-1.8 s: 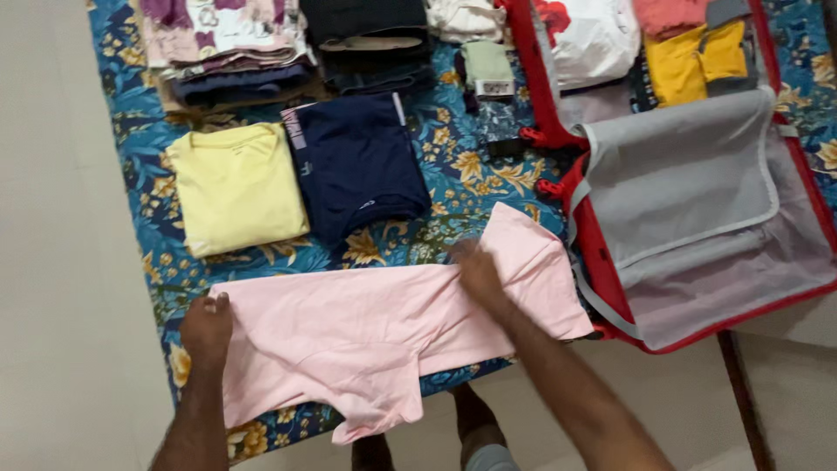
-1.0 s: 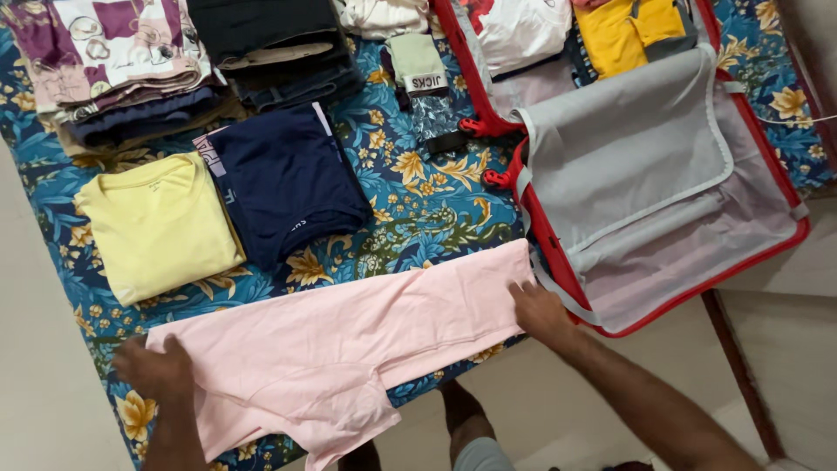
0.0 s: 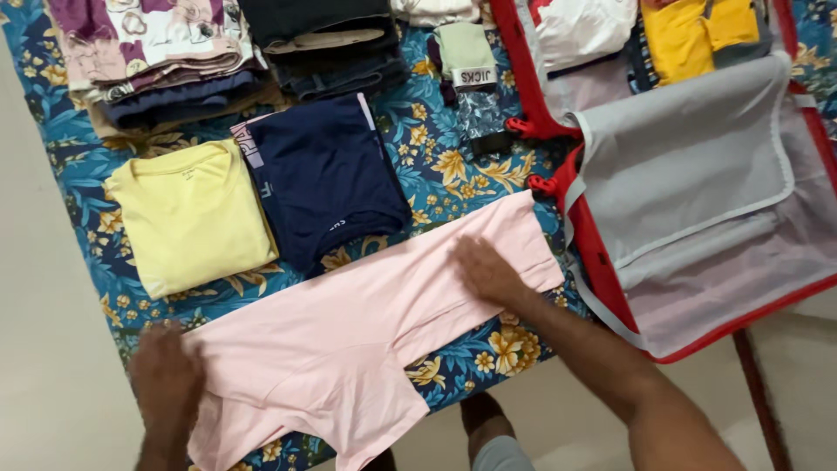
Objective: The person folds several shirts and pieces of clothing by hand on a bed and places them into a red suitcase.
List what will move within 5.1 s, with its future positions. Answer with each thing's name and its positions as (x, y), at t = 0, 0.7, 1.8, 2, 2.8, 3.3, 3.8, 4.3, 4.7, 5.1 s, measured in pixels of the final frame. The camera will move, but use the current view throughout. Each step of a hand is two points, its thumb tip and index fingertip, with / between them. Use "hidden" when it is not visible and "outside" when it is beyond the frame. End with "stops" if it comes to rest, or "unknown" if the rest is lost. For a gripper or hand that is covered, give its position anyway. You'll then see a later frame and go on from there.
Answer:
pink SHEIN t-shirt: (366, 318) (368, 318) (364, 325) (357, 321) (356, 321) (355, 325) (354, 325) (366, 326) (364, 334) (317, 344)
left hand: (199, 346)/(177, 324) (223, 343)/(190, 323) (248, 351)/(248, 357) (248, 353)/(250, 355) (256, 368)/(244, 365) (248, 397)/(246, 390) (376, 335)/(344, 302) (389, 313)/(348, 285) (391, 313)/(348, 285) (303, 324)/(322, 313)
right hand: (467, 273)/(464, 262) (465, 293)/(461, 286) (418, 321)/(416, 314) (402, 321)/(410, 302) (341, 288)/(346, 258) (374, 319)/(380, 288) (467, 282)/(477, 260) (536, 256)/(539, 241) (511, 279)/(514, 254) (317, 362)/(324, 315)

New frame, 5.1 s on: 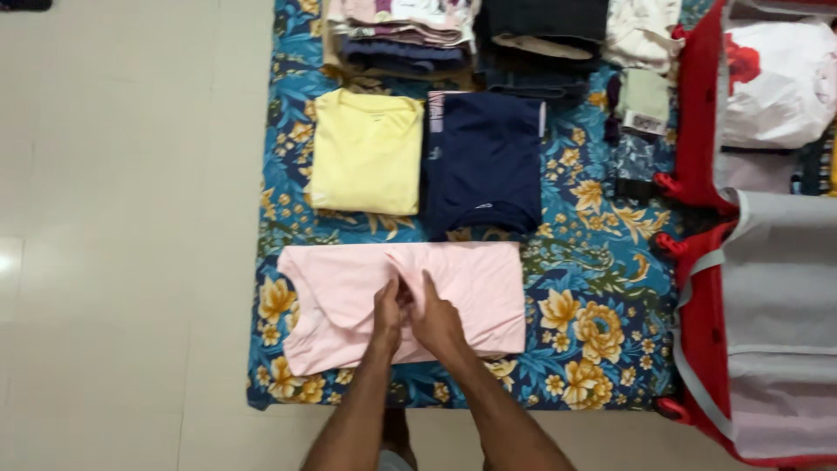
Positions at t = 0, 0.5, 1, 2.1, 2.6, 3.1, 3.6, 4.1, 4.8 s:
pink SHEIN t-shirt: (405, 301) (401, 309) (412, 308) (413, 321) (409, 305) (448, 329) (448, 319) (447, 318) (455, 315)
left hand: (395, 280)/(410, 278) (400, 297)/(380, 257) (451, 340)/(441, 296) (372, 357)/(352, 354) (375, 394)/(382, 377) (399, 404)/(402, 386) (410, 340)/(418, 319) (433, 348)/(437, 337) (434, 356)/(441, 346)
right hand: (410, 313)/(427, 276) (492, 306)/(526, 278) (517, 316)/(526, 306) (385, 270)/(382, 242) (519, 300)/(511, 292) (514, 380)/(506, 372) (428, 314)/(428, 309) (453, 372)/(451, 362) (462, 338)/(463, 324)

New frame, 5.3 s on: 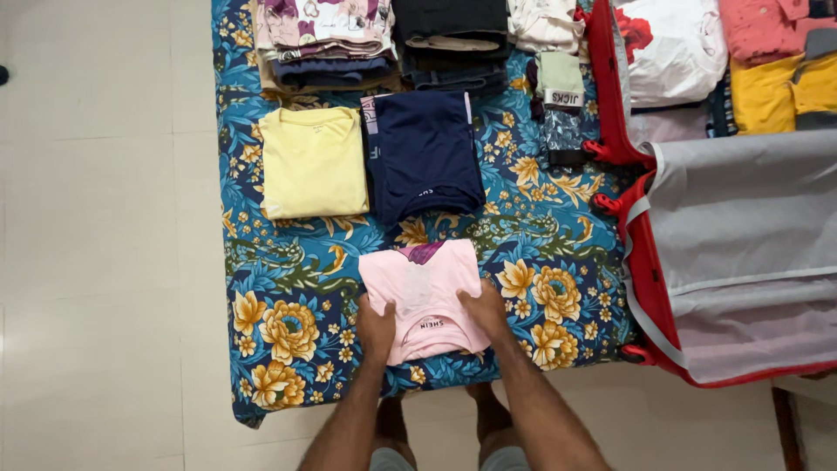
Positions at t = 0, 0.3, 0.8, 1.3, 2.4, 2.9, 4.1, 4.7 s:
pink SHEIN t-shirt: (424, 300) (432, 308) (428, 140) (417, 140) (412, 147) stops
left hand: (393, 303)/(371, 296) (405, 313)/(387, 291) (397, 160)/(365, 129) (435, 175)/(410, 125) (561, 248)/(563, 192) (556, 252)/(560, 192) (617, 67)/(598, 47) (595, 65)/(566, 62)
right hand: (460, 292)/(474, 286) (470, 303)/(469, 288) (474, 146)/(484, 128) (418, 176)/(432, 135) (620, 228)/(627, 199) (662, 149)/(697, 126) (678, 138)/(682, 122) (679, 130)/(712, 95)

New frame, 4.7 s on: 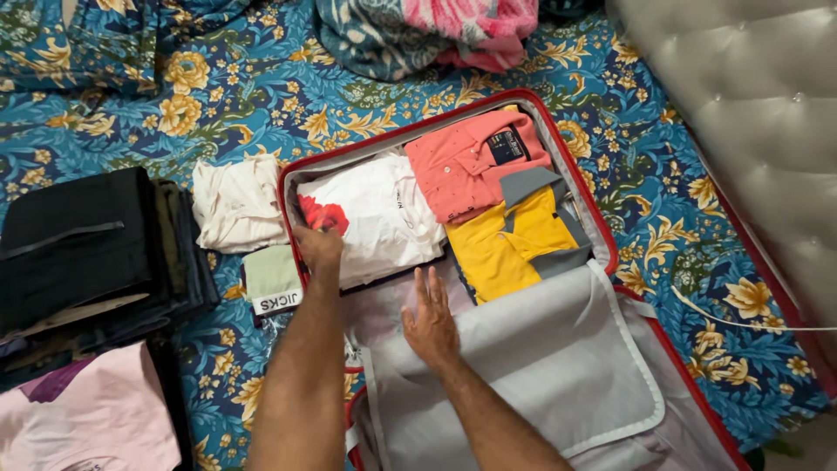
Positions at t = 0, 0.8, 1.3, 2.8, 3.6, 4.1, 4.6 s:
white t-shirt with red flower print: (370, 220) (380, 359) outside outside outside outside outside
left hand: (332, 228)/(303, 232) (351, 343)/(356, 342) outside outside outside outside outside
right hand: (403, 310)/(421, 267) (416, 365)/(414, 345) outside outside outside outside outside

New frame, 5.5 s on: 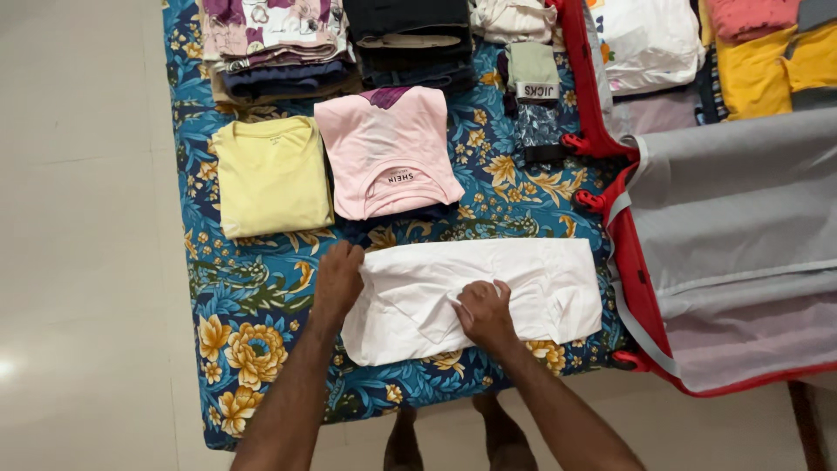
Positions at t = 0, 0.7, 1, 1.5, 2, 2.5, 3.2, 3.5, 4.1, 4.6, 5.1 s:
white t-shirt with red flower print: (471, 296) (467, 300) (462, 298) (467, 293) (468, 294) (464, 298) (447, 302) (465, 303) (466, 303) (464, 305) (455, 309)
left hand: (353, 267)/(359, 261) (366, 290)/(360, 280) (382, 304)/(372, 305) (408, 324)/(410, 332) (389, 284)/(387, 277) (389, 312)/(398, 302) (392, 307)/(389, 308) (410, 291)/(406, 307) (396, 307)/(398, 296) (399, 299)/(399, 297) (399, 318)/(380, 324)
right hand: (456, 307)/(461, 301) (464, 325)/(461, 314) (470, 356)/(473, 348) (403, 337)/(406, 310) (405, 335)/(408, 334) (481, 341)/(471, 328) (455, 355)/(453, 321) (488, 310)/(479, 298) (463, 292)/(465, 265) (457, 269)/(467, 251) (475, 308)/(482, 301)

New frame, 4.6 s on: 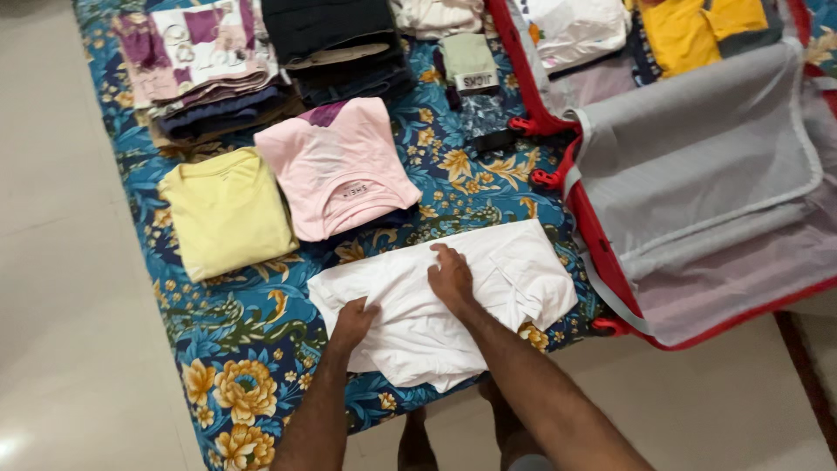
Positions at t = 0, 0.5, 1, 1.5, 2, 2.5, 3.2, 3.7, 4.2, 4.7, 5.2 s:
white t-shirt with red flower print: (442, 300) (435, 305) (455, 295) (450, 292) (448, 289) (443, 291) (430, 293) (394, 309) stops
left hand: (377, 307)/(378, 305) (381, 326)/(363, 335) (395, 366)/(412, 336) (382, 330)/(378, 338) (362, 320)/(358, 321) (351, 338)/(345, 324) (353, 318)/(330, 316) (282, 362)/(265, 362) (329, 343)/(289, 326) (336, 341)/(291, 322) (336, 342)/(291, 324)
right hand: (428, 267)/(434, 247) (454, 300)/(460, 292) (537, 333)/(521, 316) (505, 292)/(506, 288) (471, 304)/(472, 296) (484, 311)/(460, 294) (516, 277)/(517, 267) (536, 240)/(544, 227) (529, 292)/(533, 289) (542, 286)/(549, 259) (531, 234)/(538, 232)

